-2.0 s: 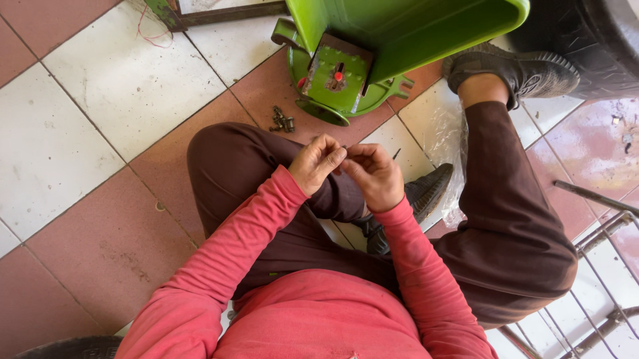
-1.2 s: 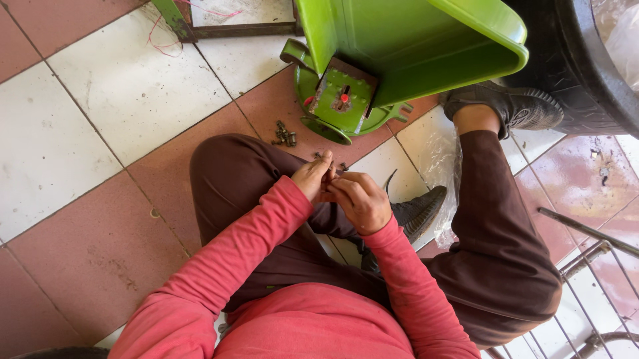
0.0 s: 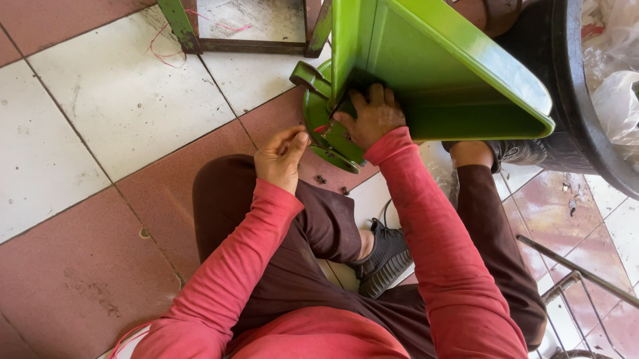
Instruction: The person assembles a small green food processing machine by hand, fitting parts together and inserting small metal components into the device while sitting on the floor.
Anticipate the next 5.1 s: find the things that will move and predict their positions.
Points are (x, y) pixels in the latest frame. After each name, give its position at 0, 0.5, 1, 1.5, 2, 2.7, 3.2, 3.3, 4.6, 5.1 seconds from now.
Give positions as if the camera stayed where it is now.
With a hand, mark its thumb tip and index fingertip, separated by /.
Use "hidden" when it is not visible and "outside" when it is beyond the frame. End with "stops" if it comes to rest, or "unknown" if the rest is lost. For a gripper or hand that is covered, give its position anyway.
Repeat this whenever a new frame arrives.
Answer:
green grinder assembly with hopper: (409, 74) (404, 64) (409, 60) (406, 59) (408, 67) (406, 73) (405, 70) (404, 69) (410, 72) (413, 67)
left hand: (305, 137)/(303, 131) (338, 126)/(334, 124) (323, 83)/(330, 73) (328, 91)/(338, 80) (332, 95)/(342, 81) (331, 95)/(338, 84) (330, 96)/(340, 82) (330, 96)/(339, 82) (333, 95)/(342, 82) (336, 88)/(342, 78)
right hand: (339, 114)/(354, 93) (342, 137)/(337, 119) (358, 75)/(363, 73) (352, 76)/(355, 76) (355, 80)/(370, 86) (361, 85)/(367, 93) (354, 81)/(365, 91) (355, 81)/(366, 91) (357, 78)/(365, 86) (356, 71)/(359, 83)

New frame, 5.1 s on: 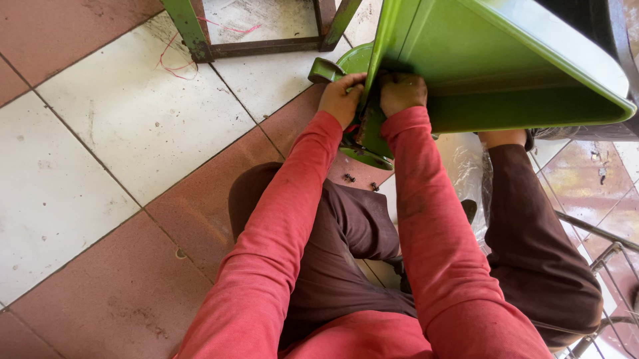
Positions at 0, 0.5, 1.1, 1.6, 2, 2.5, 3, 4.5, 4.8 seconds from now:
green grinder assembly with hopper: (449, 65) (450, 61) (426, 65) (442, 69) (443, 62) (412, 67) (421, 60) stops
left hand: (361, 89)/(366, 77) (366, 71)/(365, 71) (364, 74)/(363, 72) (359, 78)/(358, 74) (322, 85)/(334, 76) (343, 86)/(345, 86) (353, 84)/(354, 80) (357, 89)/(359, 83) (357, 89)/(357, 81)
right hand: (384, 71)/(386, 82) (385, 77)/(379, 81) (376, 82)/(370, 85) (374, 88)/(368, 86) (372, 88)/(367, 84) (379, 84)/(387, 90) (379, 84)/(387, 91) (375, 85)/(374, 92) (374, 85)/(370, 89)

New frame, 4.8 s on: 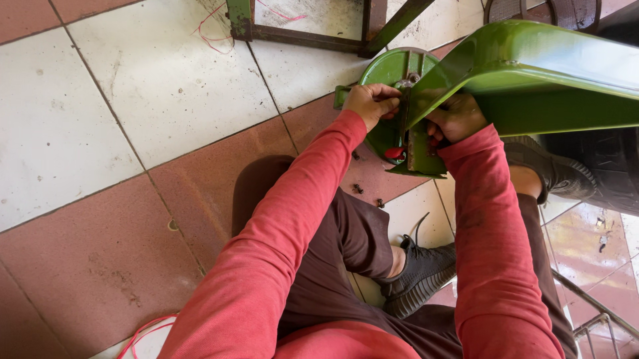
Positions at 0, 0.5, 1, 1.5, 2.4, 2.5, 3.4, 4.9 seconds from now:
green grinder assembly with hopper: (467, 92) (469, 93) (469, 101) (470, 101) (477, 96) stops
left hand: (397, 103)/(400, 95) (398, 102)/(399, 96) (394, 101)/(394, 97) (396, 100)/(392, 106) (399, 90)/(387, 104) (396, 93)/(395, 103) (392, 106)/(396, 97) (394, 103)/(395, 97)

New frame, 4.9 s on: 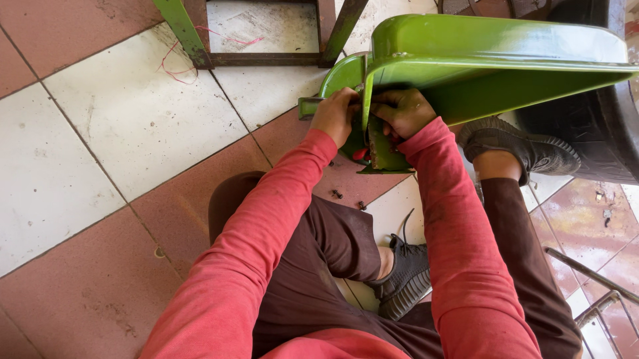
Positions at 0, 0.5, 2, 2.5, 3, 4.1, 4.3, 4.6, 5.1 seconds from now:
left hand: (355, 105)/(355, 99) (356, 102)/(357, 98) (360, 106)/(355, 102) (359, 110)/(357, 102) (355, 104)/(358, 99) (356, 108)/(361, 101) (355, 106)/(357, 100) (354, 106)/(359, 100) (339, 104)/(344, 100)

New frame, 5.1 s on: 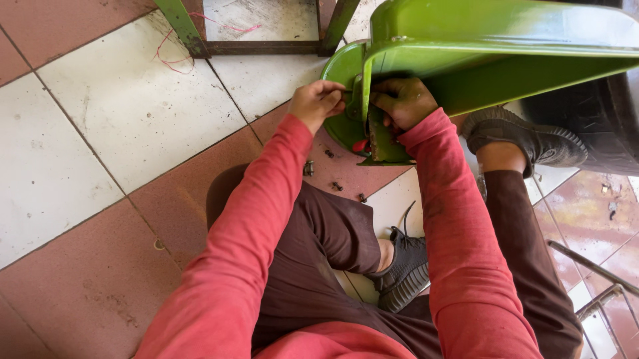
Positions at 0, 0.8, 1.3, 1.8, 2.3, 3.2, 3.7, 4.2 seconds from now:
green grinder assembly with hopper: (437, 68) (424, 67) (434, 62) (431, 58) (419, 62) (424, 60) (427, 59) (432, 62)
left hand: (340, 92)/(345, 88) outside (344, 188)/(353, 173) (338, 92)/(339, 85) (363, 84)/(365, 76) (363, 90)/(364, 82) (360, 88)/(358, 82) (361, 83)/(362, 88)
right hand: (374, 98)/(370, 92) (373, 96)/(368, 93) (376, 95)/(371, 89) (380, 92)/(373, 91) (378, 86)/(379, 96) (378, 87)/(377, 95) stops

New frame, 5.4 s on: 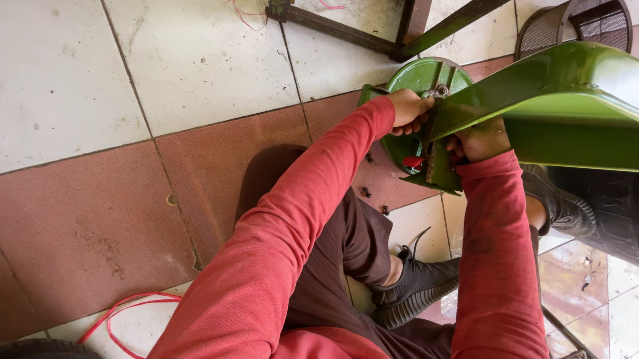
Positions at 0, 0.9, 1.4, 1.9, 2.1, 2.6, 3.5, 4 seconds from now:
green grinder assembly with hopper: (497, 114) (488, 117) (487, 116) (489, 114) (488, 115) (484, 117) (482, 117) (450, 132)
left hand: (433, 100)/(421, 122) (417, 101)/(409, 124) (415, 113)/(405, 118) (411, 122)/(409, 113) (414, 119)/(412, 114) (409, 111)/(403, 119) (388, 123)/(390, 127) (404, 225)/(416, 219)
right hand: (452, 116)/(448, 122) (444, 115)/(438, 128) (437, 120)/(434, 133) (435, 116)/(430, 120) (430, 114)/(430, 116) (426, 116)/(428, 115) (437, 106)/(440, 114) (457, 274)/(462, 261)

